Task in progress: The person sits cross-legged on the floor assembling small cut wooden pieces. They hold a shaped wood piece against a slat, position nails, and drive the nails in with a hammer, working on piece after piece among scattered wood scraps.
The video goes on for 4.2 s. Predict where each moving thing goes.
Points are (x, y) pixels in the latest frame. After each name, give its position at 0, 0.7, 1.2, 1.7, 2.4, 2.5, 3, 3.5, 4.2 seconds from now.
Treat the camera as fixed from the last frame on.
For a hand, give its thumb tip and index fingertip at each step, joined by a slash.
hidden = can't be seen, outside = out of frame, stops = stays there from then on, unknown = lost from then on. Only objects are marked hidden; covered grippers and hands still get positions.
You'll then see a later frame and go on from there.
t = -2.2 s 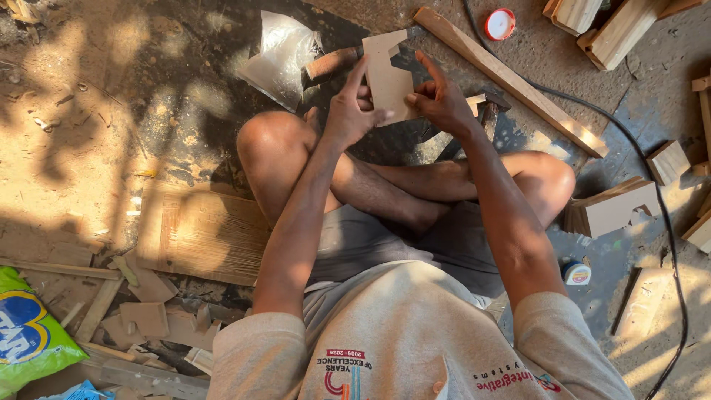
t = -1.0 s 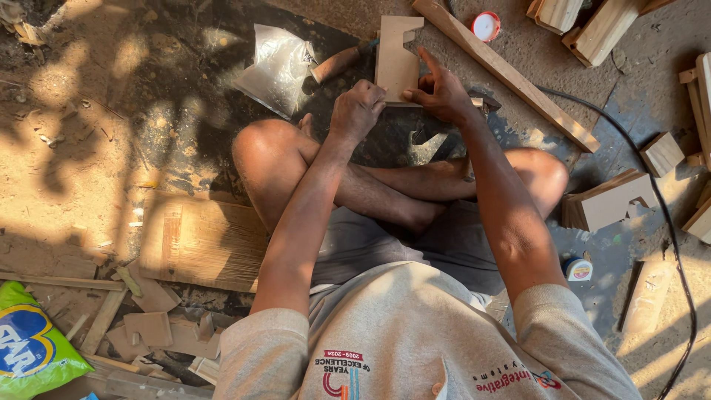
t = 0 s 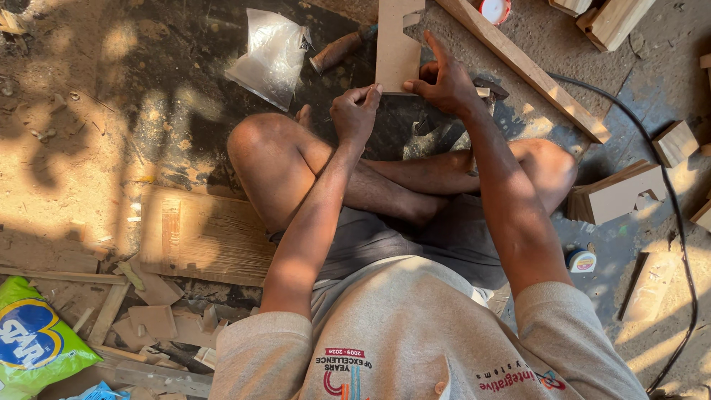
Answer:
left hand: (379, 84)/(375, 86) (377, 91)/(371, 94) (424, 131)/(422, 120) (370, 106)/(370, 98) (376, 87)/(377, 88) stops

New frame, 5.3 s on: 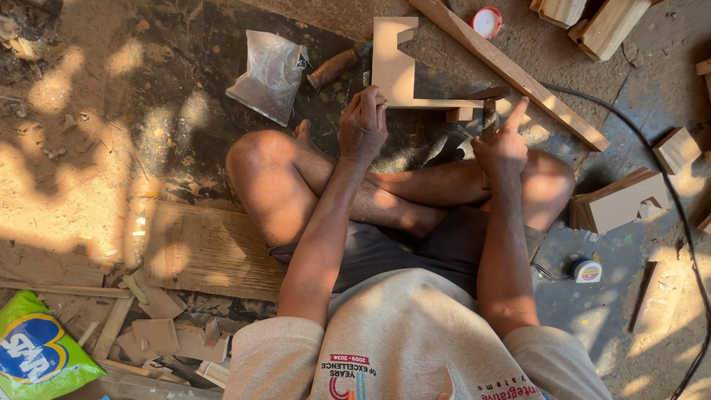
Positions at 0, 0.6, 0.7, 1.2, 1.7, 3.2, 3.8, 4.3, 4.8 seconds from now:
hammer: (490, 113) (420, 109) (417, 108) (422, 108) (421, 108) (422, 102) (430, 100) (438, 38) (434, 44)
left hand: (383, 104)/(378, 90) (386, 102)/(380, 87) (387, 101)/(380, 87) (388, 102)/(381, 88) (391, 102)/(384, 85) (390, 93)/(385, 84) (393, 93)/(384, 81) (393, 99)/(384, 84) (387, 105)/(386, 89)
right hand: (478, 138)/(531, 96) (430, 151)/(445, 115) (431, 149)/(442, 114) (434, 147)/(445, 111) (435, 147)/(445, 111) (440, 141)/(447, 105) (443, 138)/(451, 103) (415, 85)/(431, 78) (406, 92)/(424, 80)

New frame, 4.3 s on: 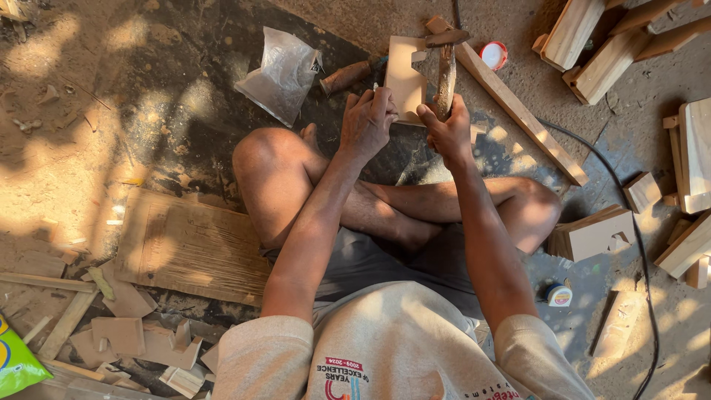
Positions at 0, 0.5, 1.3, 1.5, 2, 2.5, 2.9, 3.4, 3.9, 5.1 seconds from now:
hammer: (447, 64) (442, 69) (438, 71) (440, 71) (439, 71) stops
left hand: (396, 115)/(390, 100) (388, 120)/(390, 105) (389, 120)/(384, 101) (383, 119)/(382, 97) (383, 114)/(381, 112) (381, 115)/(380, 114) (386, 109)/(382, 111) (384, 114)/(380, 87) (388, 119)/(388, 102) (386, 116)/(385, 100)
right hand: (420, 105)/(435, 101) (411, 110)/(428, 102) (412, 112)/(425, 106) (412, 112)/(425, 104) (412, 112)/(426, 104) (410, 112)/(425, 106) (409, 111)/(424, 107) (409, 111)/(424, 104) (409, 109)/(422, 102) (406, 107)/(420, 99)

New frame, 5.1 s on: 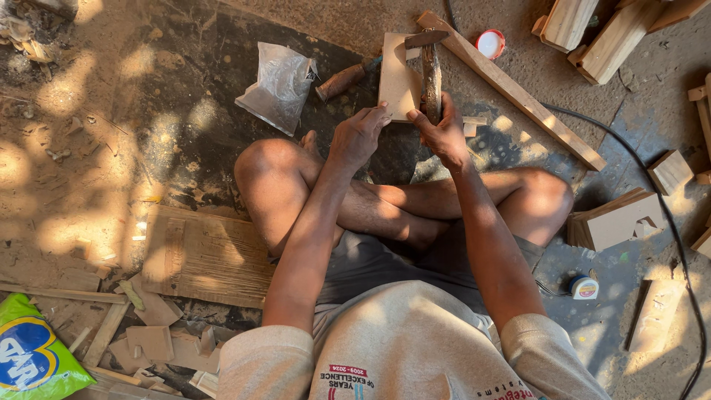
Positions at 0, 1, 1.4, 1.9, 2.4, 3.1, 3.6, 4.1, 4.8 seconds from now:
hammer: (430, 67) (431, 68) (432, 109) (436, 123) (414, 124) (419, 124) (419, 121) (450, 127) (442, 128)
left hand: (388, 116)/(385, 100) (403, 103)/(392, 85) stops
right hand: (405, 105)/(419, 95) (408, 106)/(423, 97) (437, 148)/(458, 111) (439, 162)/(455, 131) (436, 161)/(444, 129) (438, 162)/(451, 132) (434, 162)/(441, 131) (443, 161)/(457, 133) (440, 161)/(454, 132)

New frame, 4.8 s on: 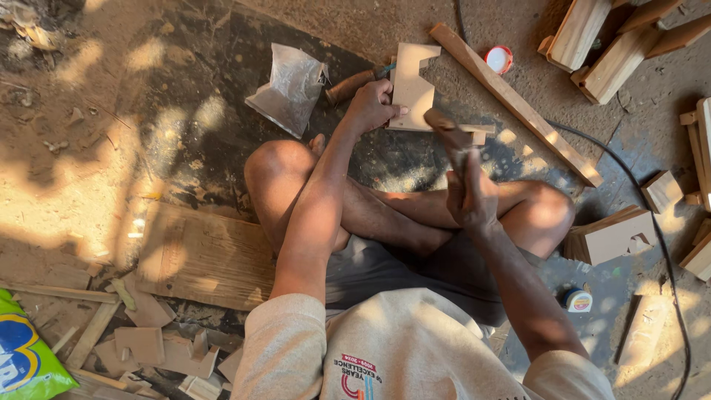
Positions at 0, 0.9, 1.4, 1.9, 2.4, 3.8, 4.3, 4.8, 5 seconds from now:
hammer: (451, 139) (420, 134) (450, 89) (448, 92) (446, 93) (444, 94) stops
left hand: (408, 108)/(401, 95) (407, 108)/(398, 96) (406, 108)/(397, 99) (405, 108)/(395, 99) (383, 96)/(371, 88) (331, 112)/(324, 108) (315, 73)/(311, 72) (318, 69)/(314, 65) (316, 77)/(311, 68)
right hand: (447, 171)/(464, 143) (431, 172)/(438, 139) (420, 123)/(479, 75) (419, 117)/(477, 74) (418, 119)/(477, 75) (418, 121)/(473, 85) (421, 125)/(471, 88) (421, 125)/(467, 88) (427, 126)/(465, 88)

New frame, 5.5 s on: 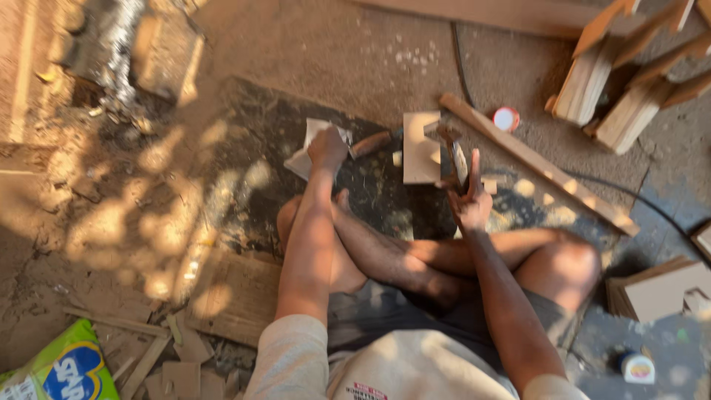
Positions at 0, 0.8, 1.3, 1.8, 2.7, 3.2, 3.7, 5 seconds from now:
hammer: (455, 154) (453, 154) (453, 154) (452, 158) (451, 160) (451, 160) (469, 162) (459, 190)
left hand: (342, 138)/(338, 136) (367, 173)/(370, 172) (371, 161)/(371, 158) (420, 176)/(421, 171) (420, 183)/(420, 173) (420, 184)/(420, 174) (427, 183)/(423, 175) (431, 179)/(426, 172)
right hand: (451, 184)/(481, 146) (444, 182)/(480, 144) (435, 181)/(481, 146) (441, 185)/(481, 149) (436, 188)/(479, 158) (437, 188)/(478, 157) (455, 195)/(488, 167) (468, 225)/(477, 193)

